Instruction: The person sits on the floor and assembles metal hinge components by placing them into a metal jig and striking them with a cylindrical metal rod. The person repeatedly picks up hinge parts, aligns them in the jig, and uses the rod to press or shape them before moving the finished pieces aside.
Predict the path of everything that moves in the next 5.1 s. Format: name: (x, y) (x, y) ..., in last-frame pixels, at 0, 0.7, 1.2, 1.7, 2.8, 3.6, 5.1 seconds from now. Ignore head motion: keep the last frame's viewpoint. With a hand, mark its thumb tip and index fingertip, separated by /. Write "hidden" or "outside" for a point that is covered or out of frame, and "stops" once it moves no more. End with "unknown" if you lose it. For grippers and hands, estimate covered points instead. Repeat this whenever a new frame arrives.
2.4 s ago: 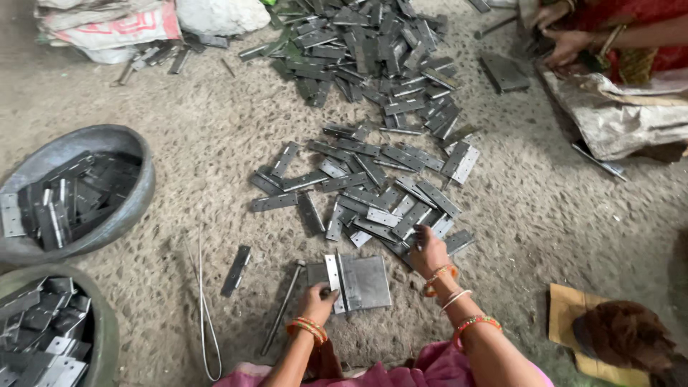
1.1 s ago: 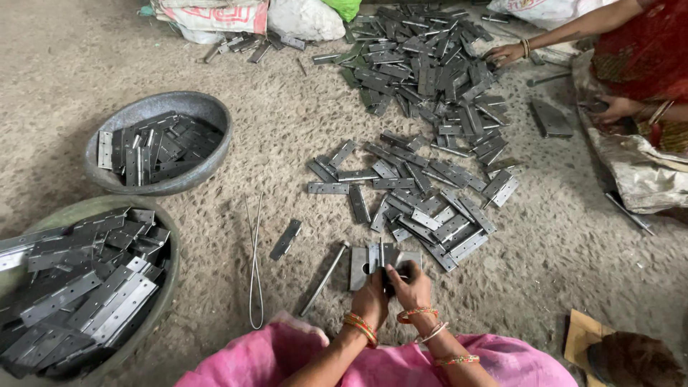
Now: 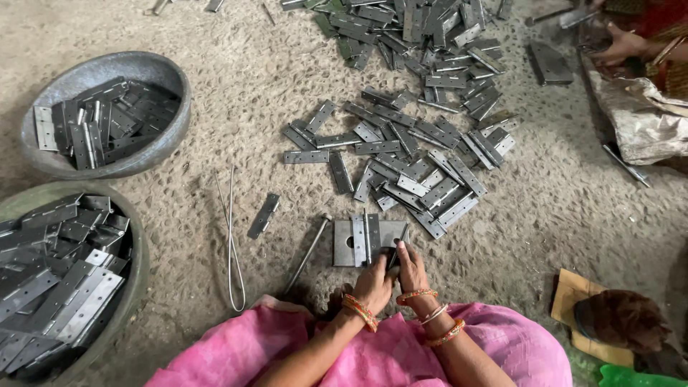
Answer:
metal hinge: (439, 193) (439, 193) (439, 193) (441, 196) (424, 244) (329, 198) (356, 231)
left hand: (395, 268)/(388, 259) (386, 275)/(385, 264) (369, 251)/(369, 250) (377, 275)/(364, 255) (384, 263)/(379, 224) (335, 224)/(321, 210) (363, 250)/(350, 242)
right hand: (401, 242)/(392, 243) (405, 246)/(400, 253) (397, 237)/(394, 238) (425, 212)/(436, 210) (446, 240)/(432, 243) (419, 243)/(412, 243) (406, 241)/(402, 240)

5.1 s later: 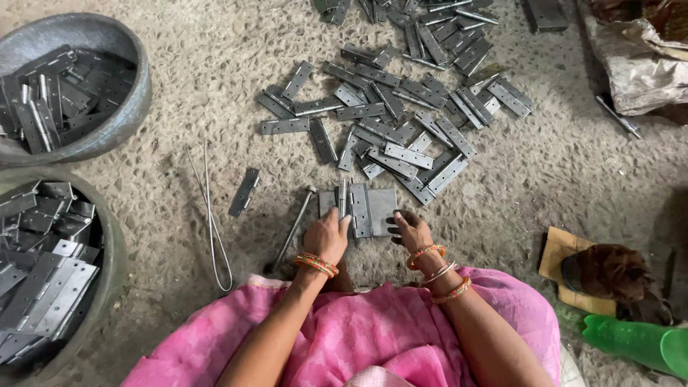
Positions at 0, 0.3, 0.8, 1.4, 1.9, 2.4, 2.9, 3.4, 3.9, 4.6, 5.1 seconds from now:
stack of metal hinges: (354, 210) (349, 209) (352, 213) (354, 211) (356, 207) (352, 205) (359, 215) (359, 217) (351, 206) (352, 198) (368, 202)
metal hinge: (447, 174) (447, 174) (452, 166) (450, 190) (424, 192) (346, 198) hidden hidden hidden hidden hidden
metal hinge: hidden hidden hidden (412, 156) (412, 156) (412, 156) (405, 154) (417, 151) (382, 212) (287, 150) (325, 170)
left hand: (351, 220)/(338, 213) (360, 242)/(350, 230) (355, 236)/(343, 218) (352, 235)/(344, 218) (356, 218)/(347, 209) (351, 213)/(344, 210) (358, 233)/(341, 210) (358, 228)/(341, 210) (389, 230)/(379, 217) (305, 176)/(284, 162) (328, 194)/(316, 183)
right hand: (395, 208)/(390, 207) (433, 183)/(443, 183) (431, 174)/(471, 175) (450, 192)/(467, 195) (425, 195)/(430, 183) (350, 216)/(353, 195) (404, 161)/(410, 139) (413, 155)/(419, 133) (396, 190)/(394, 182) (340, 229)/(336, 204) (357, 228)/(351, 202)

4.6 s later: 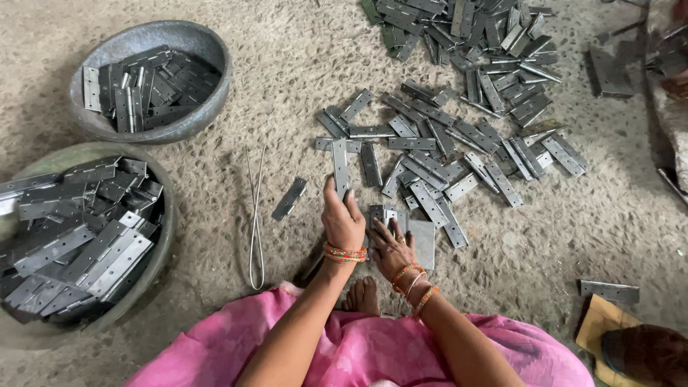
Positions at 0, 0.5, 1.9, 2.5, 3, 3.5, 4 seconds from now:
stack of metal hinges: (387, 225) (402, 231) (399, 235) (399, 235) (398, 238) (421, 250) (441, 251)
metal hinge: (341, 168) (369, 193) (411, 260) hidden hidden hidden hidden
left hand: (350, 195)/(334, 178) (366, 216)/(356, 203) (389, 257)/(390, 246) (366, 229)/(359, 228) (385, 233)/(371, 221) (414, 249)/(409, 237) (427, 265)/(422, 238)
right hand: (369, 252)/(369, 227) (386, 255)/(385, 228) (416, 251)/(409, 251) (436, 234)/(433, 235) (439, 235)/(440, 241) (445, 229)/(435, 250) (431, 243)/(438, 259)

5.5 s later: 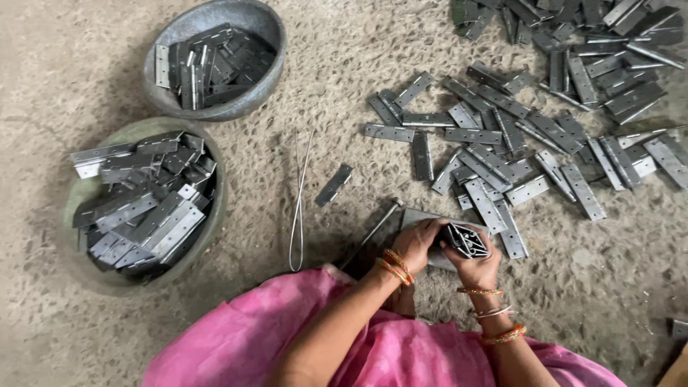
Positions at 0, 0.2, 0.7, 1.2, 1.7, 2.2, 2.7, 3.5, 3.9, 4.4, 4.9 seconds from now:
cylindrical metal rod: (371, 233) (371, 233) (373, 230) (390, 215) (486, 261) (423, 228) (477, 213) (464, 208) (454, 218) (420, 222) (366, 219)
stack of metal hinges: (462, 241) (460, 237) (456, 238) (449, 237) (449, 238) (448, 236) (450, 234) (453, 234) (453, 234) (456, 236) (463, 236)
left hand: (427, 241)/(445, 220) (363, 224)/(375, 207) (346, 244)/(349, 236) (374, 220)/(362, 223) (427, 265)/(423, 253) (393, 250)/(396, 234) (416, 244)/(414, 232) (418, 232)/(416, 219) (411, 246)/(406, 231) (398, 237)/(393, 232) (373, 233)/(367, 221)
right hand: (443, 245)/(459, 228) (441, 241)/(457, 226) (436, 241)/(451, 226) (429, 241)/(444, 226) (427, 243)/(442, 231) (427, 240)/(441, 226) (432, 240)/(445, 226) (434, 238)/(447, 226) (434, 240)/(448, 227) (436, 240)/(449, 226) (446, 243)/(461, 226)

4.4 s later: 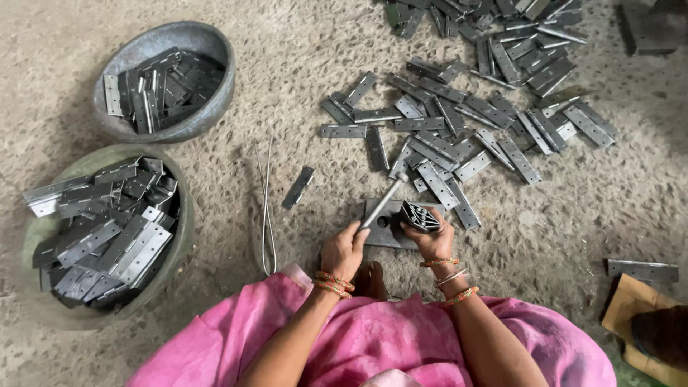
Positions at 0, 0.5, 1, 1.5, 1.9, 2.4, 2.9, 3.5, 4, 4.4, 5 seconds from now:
cylindrical metal rod: (378, 206) (333, 214) (324, 226) stops
stack of metal hinges: (420, 218) (427, 217) (437, 216) (409, 213) (237, 92) (165, 78) stops
metal hinge: hidden hidden hidden hidden hidden hidden (424, 181) (432, 161) (393, 217) (427, 218) (426, 210)
left hand: (366, 227)/(361, 224) (344, 229)/(337, 218) (437, 240)/(418, 223) (398, 221)/(399, 208) (233, 100)/(247, 104) (351, 167)/(349, 167) (447, 203)/(453, 197) (427, 158)/(423, 148) (375, 237)/(375, 230) (421, 239)/(411, 226) (411, 229)/(406, 224)
right hand: (403, 225)/(413, 211) (413, 227)/(425, 209) (434, 214)/(443, 219) (434, 217)/(431, 218) (480, 222)/(473, 221) (533, 207)/(518, 204) (524, 194)/(502, 189) (509, 193)/(485, 190) (425, 223)/(423, 224) (424, 219)/(426, 214) (424, 216)/(423, 199)

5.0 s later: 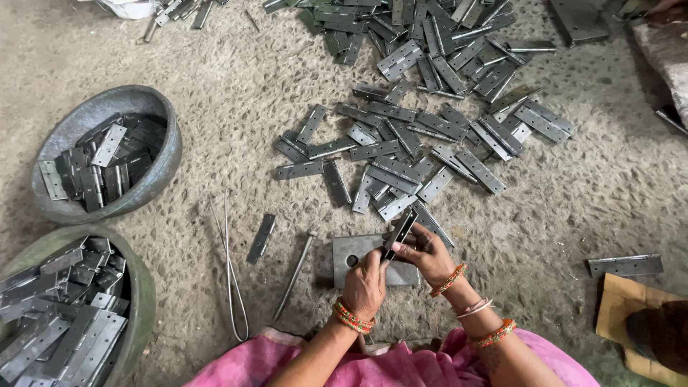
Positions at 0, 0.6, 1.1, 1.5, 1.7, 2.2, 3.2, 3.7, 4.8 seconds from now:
cylindrical metal rod: (294, 277) (294, 277) (300, 260) (301, 261) (303, 260) (305, 254) (307, 257) (311, 239) (414, 239)
metal hinge: (399, 236) (408, 226) (406, 222) (431, 223) (447, 230) (440, 260) (433, 240) (423, 244) (407, 251)
left hand: (385, 260)/(380, 256) (346, 232)/(368, 245) (303, 259)/(301, 269) (300, 283)/(286, 278) (292, 286)/(288, 275) (299, 279)/(297, 265) (307, 282)/(300, 279) (313, 251)/(304, 255) (393, 253)/(391, 241)
right hand: (396, 246)/(392, 226) (419, 225)/(405, 216) (417, 223)/(402, 214) (453, 224)/(426, 216) (471, 234)/(445, 224) (434, 274)/(450, 243) (422, 250)/(446, 241) (421, 254)/(436, 250) (412, 259)/(418, 255)

